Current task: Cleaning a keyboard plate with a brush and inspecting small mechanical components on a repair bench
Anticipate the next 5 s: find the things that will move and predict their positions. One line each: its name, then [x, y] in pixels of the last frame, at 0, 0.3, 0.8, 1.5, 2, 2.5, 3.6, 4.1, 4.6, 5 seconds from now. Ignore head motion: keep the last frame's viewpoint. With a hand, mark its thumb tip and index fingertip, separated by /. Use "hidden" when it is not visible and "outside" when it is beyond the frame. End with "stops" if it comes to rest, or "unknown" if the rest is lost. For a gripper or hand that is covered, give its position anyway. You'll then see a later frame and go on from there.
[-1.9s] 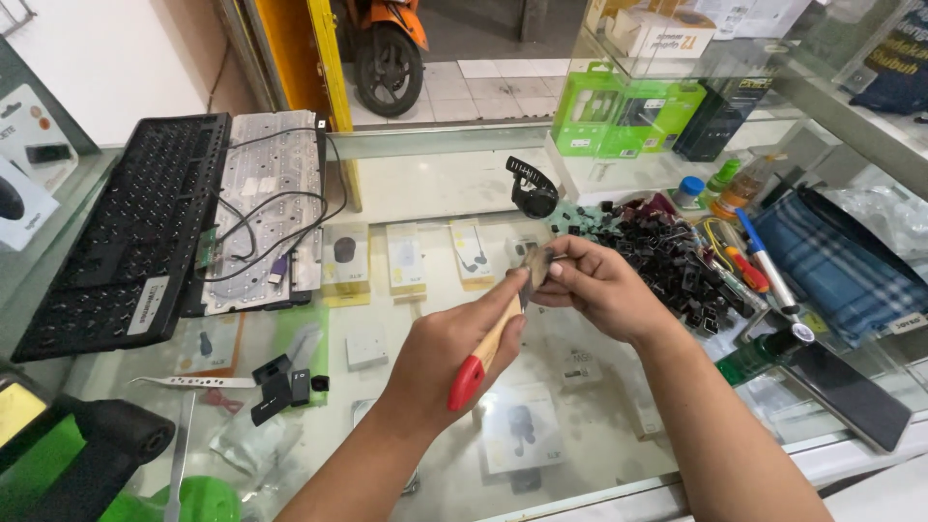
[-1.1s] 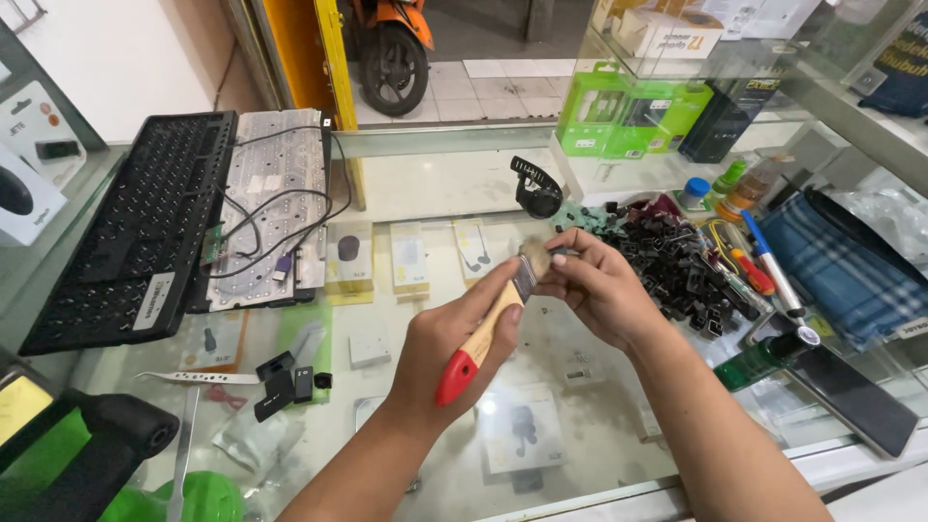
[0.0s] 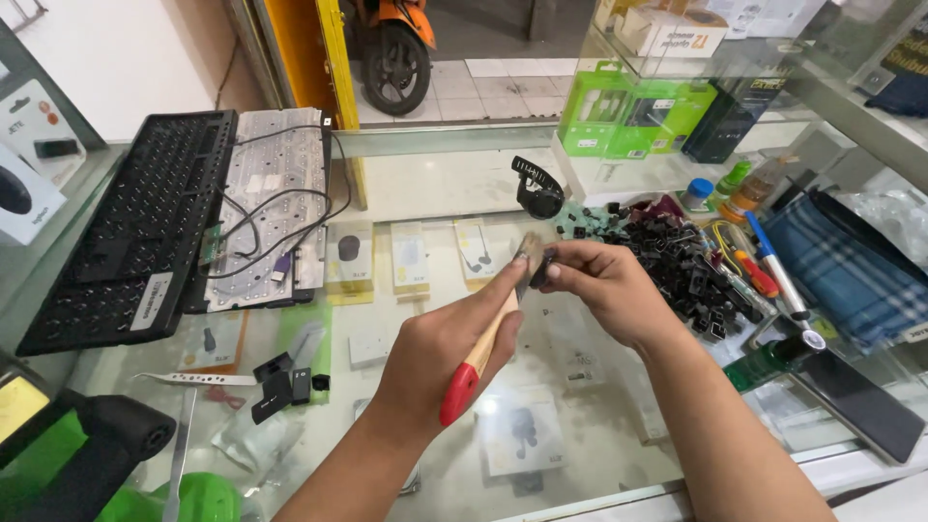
wooden brush with red-tipped handle: [492, 331] [499, 338] [504, 337] [470, 322] [499, 335] [489, 330] [491, 338] [477, 328] [497, 347] [414, 286]
wide black keycap: [542, 268] [541, 263] [552, 255] [544, 256] [538, 267] [537, 273] [541, 278] [533, 286] [534, 275] [475, 339]
left hand: [512, 313]/[519, 268] [518, 331]/[523, 286] [518, 326]/[527, 279] [492, 308]/[495, 264] [508, 325]/[519, 285] [505, 323]/[515, 285] [511, 325]/[528, 283] [495, 320]/[511, 282] [512, 339]/[530, 304] [420, 275]/[426, 228]
right hand: [547, 271]/[534, 258] [550, 266]/[541, 257] [548, 264]/[543, 250] [551, 266]/[559, 255] [541, 275]/[540, 258] [547, 272]/[525, 244] [548, 272]/[523, 251] [544, 280]/[523, 263] [553, 271]/[532, 250] [510, 321]/[491, 303]

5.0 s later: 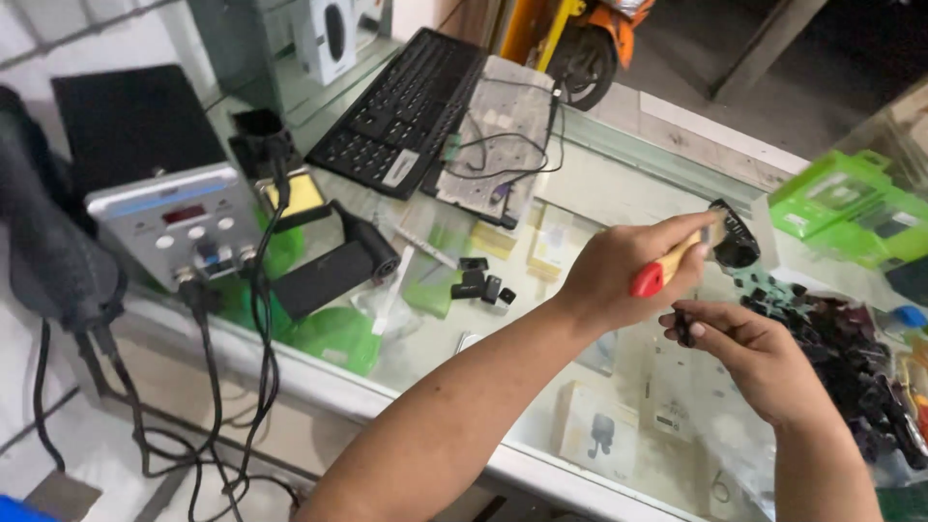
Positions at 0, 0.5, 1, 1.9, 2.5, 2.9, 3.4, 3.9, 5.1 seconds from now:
wooden brush with red-tipped handle: [676, 257] [604, 202] [630, 226] [675, 274] [718, 316] [693, 295] [703, 307] [700, 300] [730, 323]
wide black keycap: [683, 326] hidden hidden [533, 270] stops
small black keycap: hidden hidden hidden hidden [737, 314] [738, 301] [738, 306] [753, 302] [746, 309]
left hand: [694, 250]/[716, 216] [621, 185]/[628, 157] [649, 214]/[662, 187] [695, 271]/[710, 240] [747, 324]/[755, 302] [723, 300]/[734, 282] [732, 317]/[753, 299] [722, 303]/[742, 286] [750, 325]/[772, 301]
right hand: [693, 332]/[677, 309] [556, 298]/[559, 285] [685, 291]/[681, 283] [849, 311]/[847, 299] [736, 313]/[739, 314] [751, 309]/[739, 291] [754, 313]/[741, 294] [766, 307]/[755, 277] [747, 313]/[740, 297]

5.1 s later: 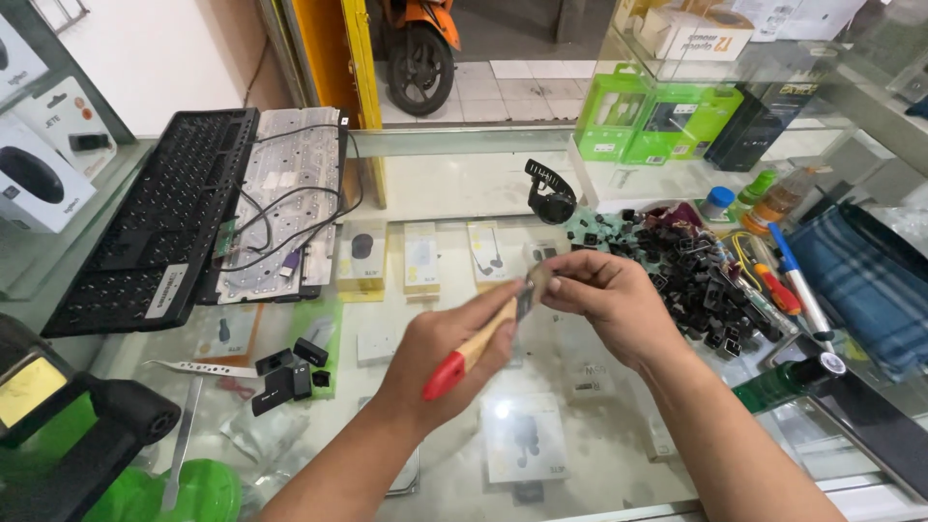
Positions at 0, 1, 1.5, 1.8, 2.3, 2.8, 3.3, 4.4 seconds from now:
wooden brush with red-tipped handle: [487, 332] [478, 336] [481, 333] [463, 330] [492, 341] [480, 341] [480, 339] [435, 326]
small black keycap: [550, 278] [551, 276] [548, 282] [551, 275] [548, 287] [549, 287] [543, 297] [307, 343]
left hand: [503, 327]/[520, 288] [505, 331]/[516, 296] [507, 331]/[518, 291] [490, 316]/[497, 280] [510, 331]/[521, 299] [502, 327]/[512, 283] [504, 335]/[523, 296] [454, 302]/[468, 254]
right hand: [550, 284]/[542, 268] [559, 282]/[545, 254] [555, 285]/[542, 263] [560, 276]/[557, 259] [552, 279]/[535, 266] [557, 294]/[537, 239] [550, 303]/[534, 235] [538, 286]/[523, 254]

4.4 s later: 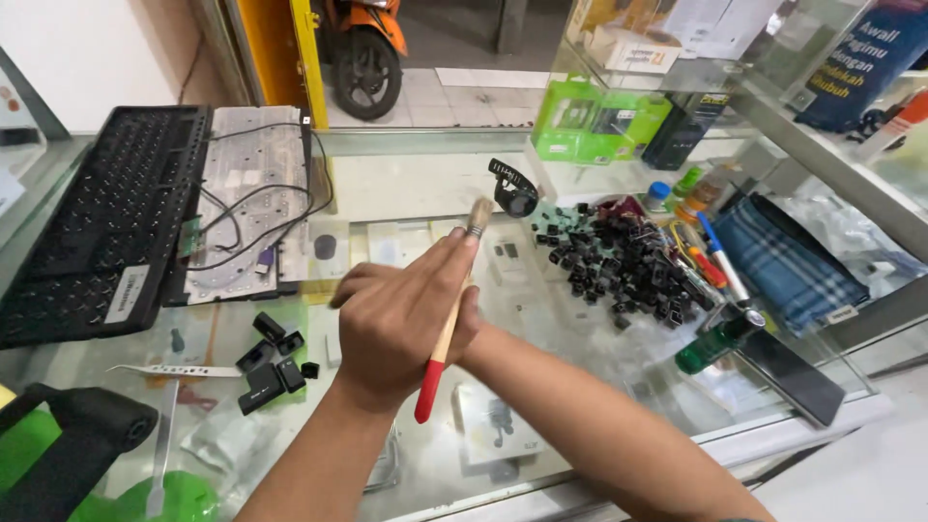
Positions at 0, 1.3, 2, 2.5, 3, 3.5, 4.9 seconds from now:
wooden brush with red-tipped handle: [451, 309] [457, 302] [459, 295] [474, 312] [456, 300] [455, 306] [464, 304]
small black keycap: hidden [533, 250] [509, 287] [515, 287] stops
left hand: [467, 285]/[477, 242] [476, 292]/[477, 260] [471, 288]/[486, 272] [488, 303]/[504, 293] [473, 286]/[484, 260] [475, 300]/[492, 288] [479, 289]/[493, 261]
right hand: [516, 276]/[501, 248] [543, 246]/[535, 227] [509, 291]/[505, 247] [524, 282]/[511, 239] [520, 284]/[504, 249] [519, 287]/[500, 251] [523, 271]/[517, 269]

